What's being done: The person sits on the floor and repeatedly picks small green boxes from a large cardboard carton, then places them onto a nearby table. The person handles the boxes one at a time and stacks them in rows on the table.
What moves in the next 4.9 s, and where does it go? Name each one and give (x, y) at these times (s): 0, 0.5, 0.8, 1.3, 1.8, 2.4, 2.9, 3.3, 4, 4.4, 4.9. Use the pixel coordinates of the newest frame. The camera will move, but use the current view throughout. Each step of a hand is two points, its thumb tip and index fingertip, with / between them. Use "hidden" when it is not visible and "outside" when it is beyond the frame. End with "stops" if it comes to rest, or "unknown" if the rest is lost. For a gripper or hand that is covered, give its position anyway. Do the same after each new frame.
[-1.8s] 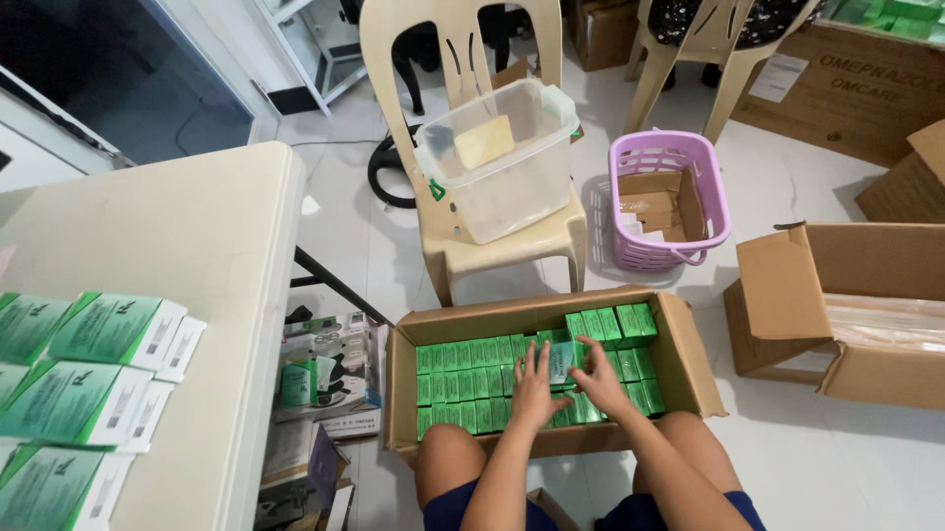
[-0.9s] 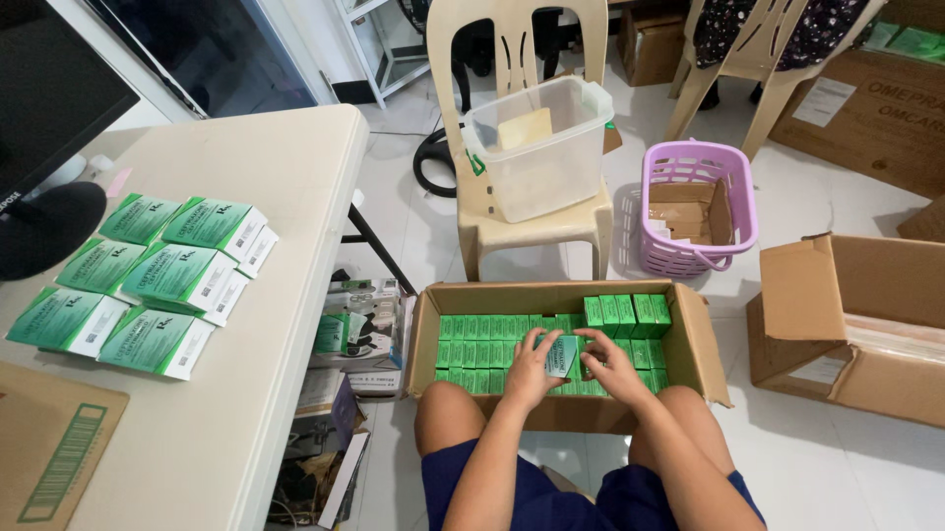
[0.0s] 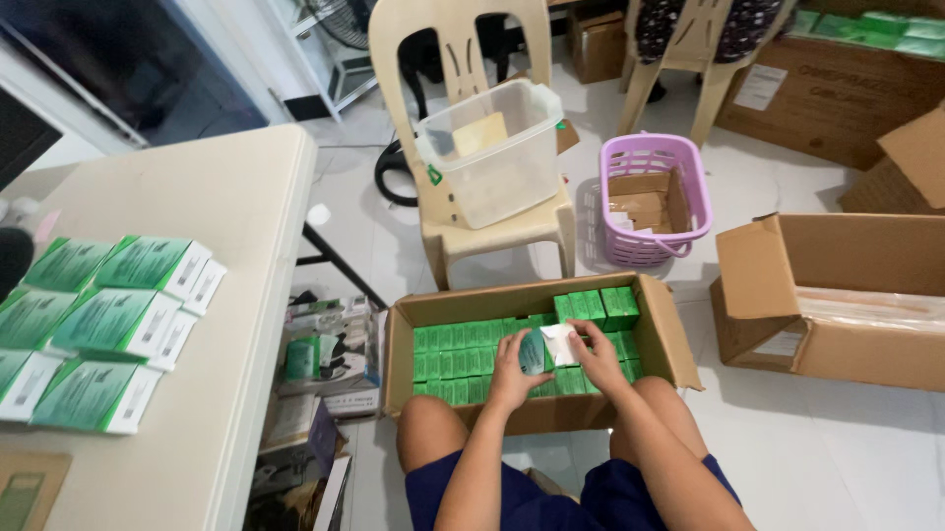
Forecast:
small green medicine box: (537, 351) (537, 348) (535, 349) (532, 350) (430, 328) (21, 397) (49, 386) (51, 396) hidden hidden hidden
cardboard carton of long plastic packets: (842, 302) (842, 302) (842, 302) (842, 302) (842, 302) (842, 302) (842, 302) (842, 302) (842, 302) (878, 292) (933, 360)
left hand: (553, 377)/(529, 331) (551, 376)/(529, 327) (555, 376)/(532, 327) (553, 377)/(527, 330) (460, 354)/(402, 311) (127, 356)/(16, 422) (158, 358)/(42, 403) (341, 306)/(256, 301) (566, 318)/(550, 293) (615, 327)/(601, 303) (692, 323)/(681, 298)
right hand: (571, 336)/(567, 323) (569, 334)/(567, 317) (562, 339)/(561, 319) (549, 342)/(555, 339) (452, 323)/(450, 291) (303, 375)/(286, 349) (332, 374)/(318, 357) (425, 330)/(419, 315) (656, 301)/(665, 290) (785, 326)/(816, 310) (915, 449)/(916, 446)

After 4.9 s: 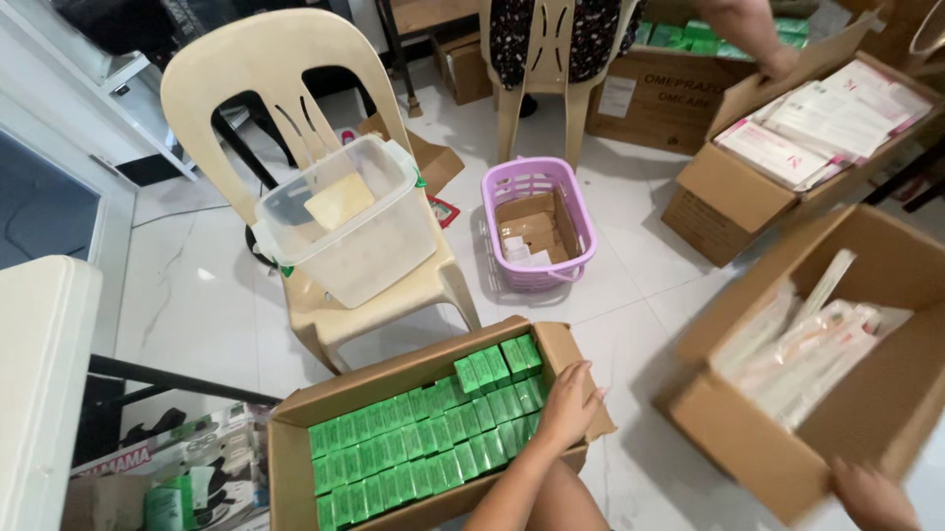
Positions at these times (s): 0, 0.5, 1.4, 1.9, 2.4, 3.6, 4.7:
cardboard carton of long plastic packets: (820, 354) (854, 444) (888, 490) stops
cardboard carton of pink-and-white Rx packs: (805, 140) (805, 140) (805, 140) (805, 140) (805, 140) (805, 140) (827, 147)
left hand: (602, 390)/(587, 361) (591, 402)/(576, 373) (472, 448)/(459, 426) (511, 407)/(498, 381) (557, 336)/(547, 314) (734, 233)/(728, 220) (715, 202)/(713, 207)
right hand: (824, 465)/(824, 459) (741, 484)/(756, 483) (471, 445)/(472, 429) (510, 373)/(513, 361) (642, 317)/(648, 311) (725, 248)/(750, 255) (760, 225)/(751, 231)

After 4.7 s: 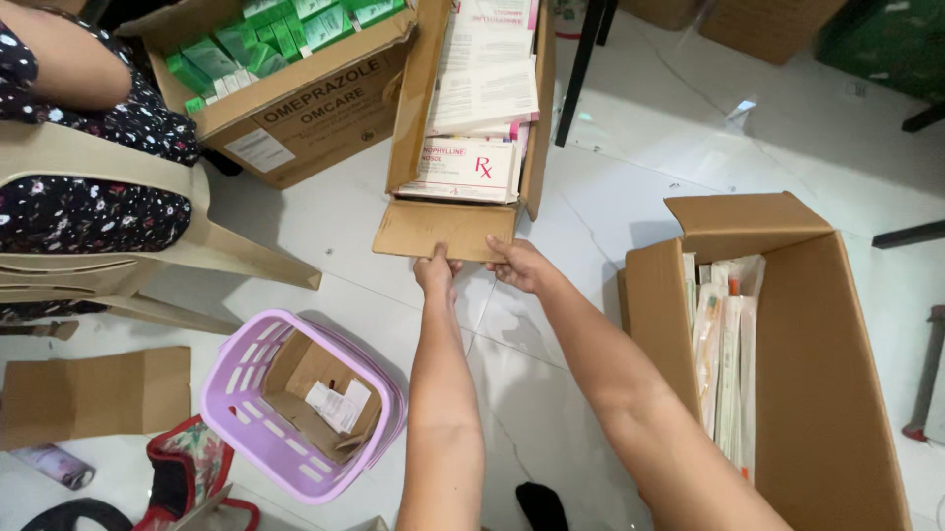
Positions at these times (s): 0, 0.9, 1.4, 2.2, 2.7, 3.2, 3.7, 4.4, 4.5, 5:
cardboard carton of pink-and-white Rx packs: (475, 103) (519, 204) (526, 309) (570, 389) (548, 450) stops
left hand: (440, 240)/(443, 241) (509, 392)/(517, 397) (536, 485)/(546, 490) outside outside outside outside outside outside outside
right hand: (493, 239)/(491, 248) (562, 397)/(560, 400) (586, 485)/(587, 488) (601, 530)/(621, 505) outside outside outside outside outside outside

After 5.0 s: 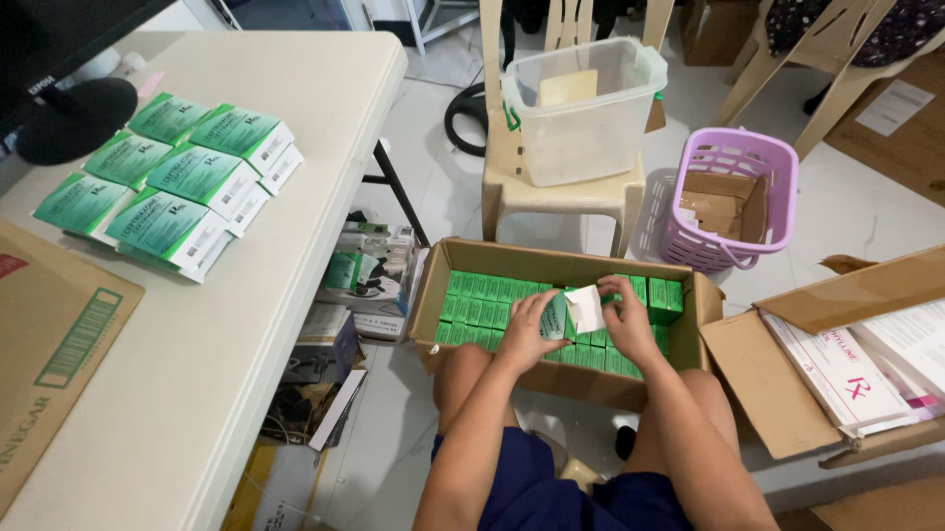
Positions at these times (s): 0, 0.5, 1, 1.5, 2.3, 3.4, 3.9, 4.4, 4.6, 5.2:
small green medicine box: (558, 316) (561, 311) (559, 318) (549, 312) (561, 312) (530, 281) (181, 168) (150, 205) (148, 224) (148, 224)
left hand: (566, 344)/(556, 291) (571, 338)/(556, 286) (562, 344)/(558, 292) (552, 336)/(545, 285) (574, 339)/(554, 280) (548, 298)/(500, 263) (192, 175)/(135, 165) (152, 197)/(79, 211) (347, 208)/(288, 190) (616, 308)/(606, 295)
right hand: (607, 306)/(604, 283) (594, 302)/(598, 285) (572, 320)/(574, 315) (588, 304)/(590, 305) (580, 305)/(585, 295) (555, 310)/(563, 274) (546, 308)/(548, 286) (541, 310)/(541, 293) (543, 309)/(543, 292) (618, 311)/(631, 295)

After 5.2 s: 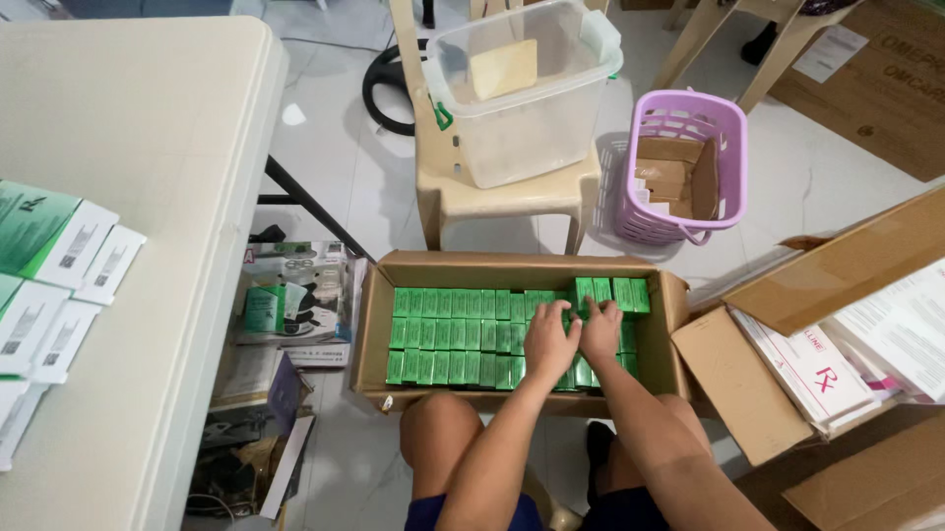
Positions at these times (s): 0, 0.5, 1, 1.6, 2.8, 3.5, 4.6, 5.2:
small green medicine box: (585, 292) (575, 309) (522, 345) (532, 355) (534, 339) (524, 335) (528, 339) (465, 340)
left hand: (577, 322)/(566, 309) (566, 338)/(555, 322) (539, 379)/(506, 327) (525, 391)/(529, 332) (534, 369)/(530, 316) (535, 363)/(518, 305) (546, 351)/(510, 299) (477, 335)/(425, 304)
right hand: (578, 313)/(590, 294) (577, 322)/(584, 313) (537, 355)/(544, 334) (549, 361)/(551, 338) (549, 341)/(553, 334) (543, 339)/(541, 331) (535, 344)/(534, 330) (488, 359)/(487, 318)

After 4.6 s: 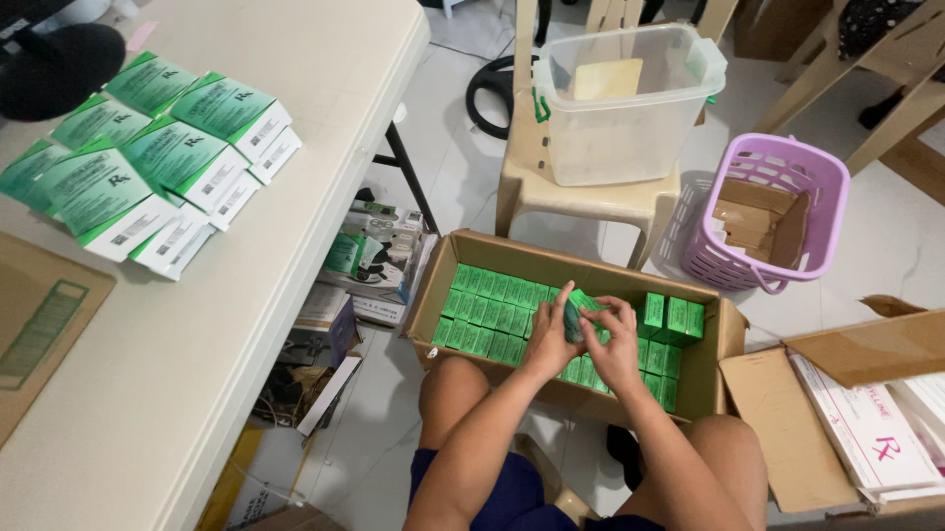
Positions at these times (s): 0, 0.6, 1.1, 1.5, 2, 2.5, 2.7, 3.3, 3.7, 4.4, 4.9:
small green medicine box: (108, 199) (108, 199) (98, 180) (99, 176) (116, 196) stops
small green medicine box: (576, 320) (522, 299) (213, 123) (174, 133) (170, 143) stops
small green medicine box: (654, 313) (654, 313) (654, 313) (654, 313) (654, 313) (654, 313) (654, 313) (653, 313) (648, 313) (582, 313) (563, 326)
left hand: (590, 339)/(568, 281) (535, 295)/(495, 261) (211, 224)/(144, 152) (192, 191)/(118, 157) (342, 216)/(301, 171) (597, 349)/(588, 321) (604, 332)/(594, 309) (598, 334)/(589, 311) (587, 344)/(579, 320) (584, 342)/(561, 281) (554, 346)/(566, 298)
right hand: (582, 324)/(584, 311) (537, 323)/(546, 286) (264, 103)/(256, 94) (200, 109)/(219, 102) (429, 215)/(430, 189) (666, 329)/(674, 326) (637, 335)/(657, 313) (639, 330)/(663, 322) (636, 327)/(655, 322) (601, 327)/(613, 313) (583, 338)/(594, 324)

